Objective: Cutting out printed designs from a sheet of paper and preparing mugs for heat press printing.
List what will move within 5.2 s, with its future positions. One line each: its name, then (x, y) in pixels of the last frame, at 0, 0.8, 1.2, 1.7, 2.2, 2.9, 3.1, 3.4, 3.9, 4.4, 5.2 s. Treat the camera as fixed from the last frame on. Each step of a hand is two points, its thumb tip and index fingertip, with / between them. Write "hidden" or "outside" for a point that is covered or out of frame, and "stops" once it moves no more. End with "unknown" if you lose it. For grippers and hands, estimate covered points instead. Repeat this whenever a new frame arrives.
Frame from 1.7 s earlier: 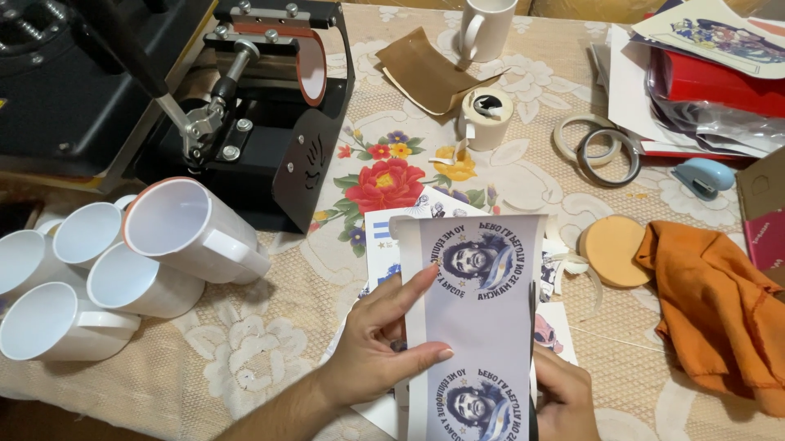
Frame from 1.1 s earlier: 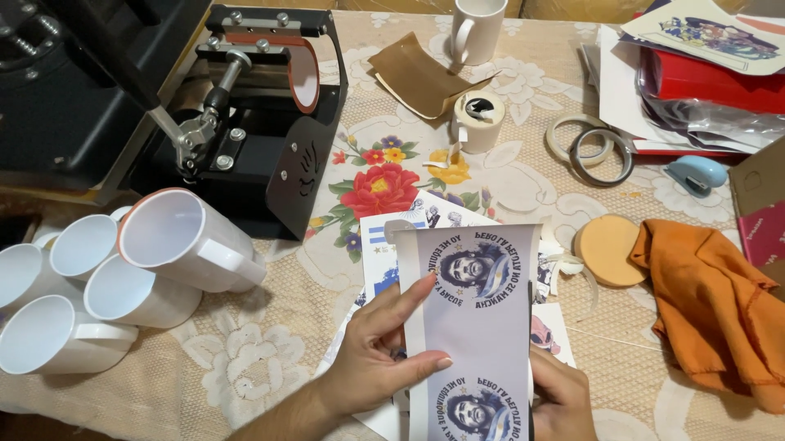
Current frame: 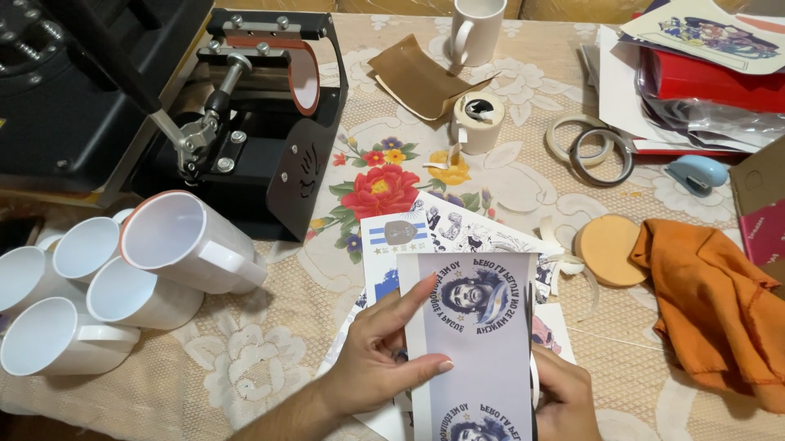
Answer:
lavender sheet with two portrait prints: (471, 361) (473, 365) (475, 369) (477, 368) (481, 372) (477, 373) (468, 343) (432, 287) (562, 306) (500, 307) (404, 251)
black-handled scissors: (530, 331) (535, 333) (539, 336) (540, 334) (544, 329) (677, 330) (597, 321) (561, 337) (634, 237) (447, 193) (509, 417)
thin white paper strip: (535, 377) (538, 373) (539, 371) (538, 369) (546, 365) (680, 300) (647, 309) stops
left hand: (445, 363)/(427, 279) (447, 368)/(430, 282) (452, 374)/(435, 288) (452, 375)/(438, 287) (455, 379)/(445, 292) (452, 376)/(441, 290) (441, 350)/(417, 270) (415, 313)/(328, 240) (447, 331)/(444, 275) (454, 360)/(479, 335) (444, 355)/(412, 283)
right hand: (494, 383)/(483, 361) (490, 381)/(492, 367) (494, 377)/(501, 368) (492, 377)/(498, 365) (492, 374)/(504, 351) (655, 332)/(641, 314) (593, 338)/(565, 320) (509, 356)/(540, 349) (634, 268)/(627, 249) (521, 202)/(485, 202) (464, 437)/(478, 407)

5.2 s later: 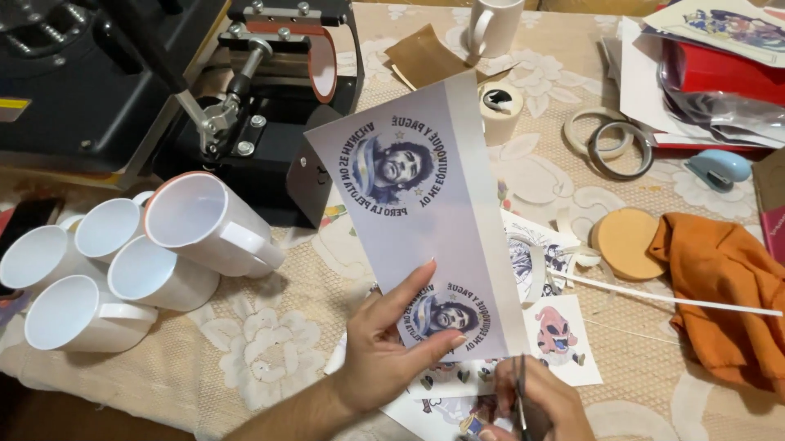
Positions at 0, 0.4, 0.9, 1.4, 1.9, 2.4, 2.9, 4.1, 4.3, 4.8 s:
lavender sheet with two portrait prints: (423, 233) (460, 252) (460, 253) (463, 254) (463, 256) (463, 258) (463, 259) (480, 308) stops
black-handled scissors: (521, 402) (526, 401) (525, 403) (525, 394) (523, 384) (524, 379) (525, 377) (540, 369) stops
left hand: (461, 336)/(432, 264) (477, 354)/(454, 282) (479, 355)/(456, 284) (479, 357)/(456, 284) (479, 357)/(456, 282) (478, 358)/(457, 282) (479, 357)/(456, 281) (471, 359)/(460, 294) stops
right hand: (477, 419)/(490, 391) (480, 419)/(504, 420) (482, 420)/(510, 425) (486, 417)/(512, 426) (488, 416)/(513, 427) (489, 412)/(509, 427) (491, 408)/(507, 422) (505, 425)/(495, 388) (507, 419)/(495, 384) (516, 405)/(497, 375)

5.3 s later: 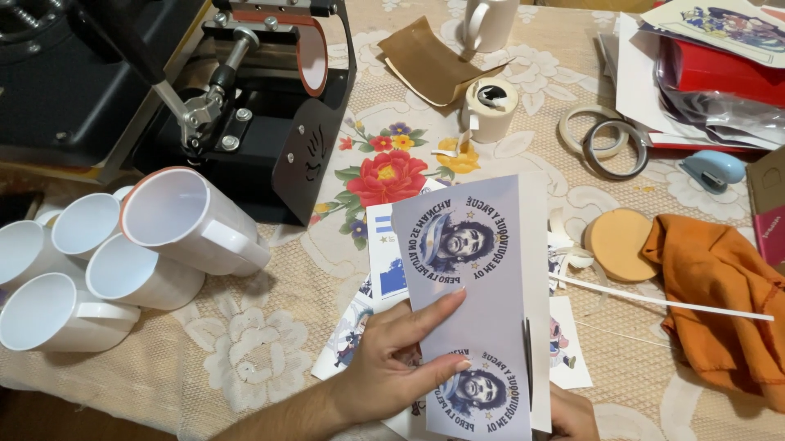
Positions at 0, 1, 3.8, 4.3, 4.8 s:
lavender sheet with two portrait prints: (471, 312) (483, 338) (481, 356) (488, 372) (491, 375)
black-handled scissors: (529, 365) (540, 371) hidden hidden (546, 360)
wider white paper strip: hidden (551, 356) (543, 365) (554, 379) (557, 379)
left hand: (462, 365)/(453, 296) (466, 371)/(463, 304) (470, 386)/(467, 308) (479, 391)/(475, 313) (479, 393)/(479, 316)

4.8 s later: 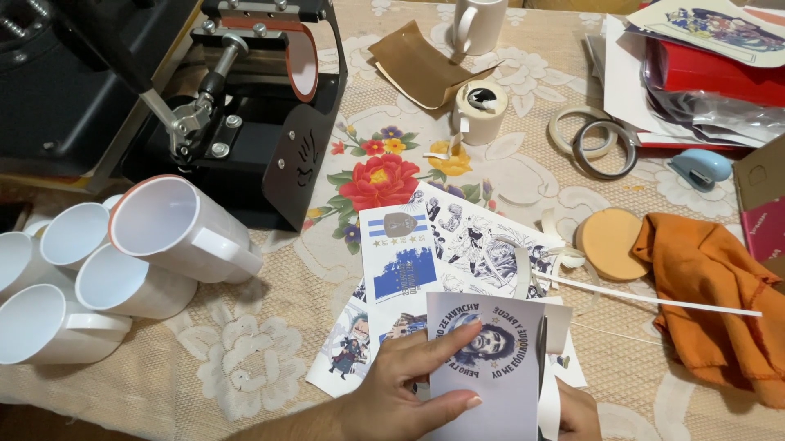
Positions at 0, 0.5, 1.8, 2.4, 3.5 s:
lavender sheet with two portrait prints: (486, 382) (484, 383) (496, 386) (434, 309) (451, 171)
black-handled scissors: (541, 365) (540, 363) (555, 368) (590, 346) (628, 311)
wider white paper strip: (551, 386) (549, 387) (560, 302) (631, 288) (631, 288)
left hand: (474, 401)/(472, 323) (474, 402)/(472, 324) (482, 416)/(486, 334) (422, 319)/(339, 244) (445, 159)/(434, 154)
right hand: (481, 433)/(470, 412) (503, 398)/(496, 367) (520, 406)/(512, 393) (550, 379)/(548, 351) (586, 316)/(617, 289)

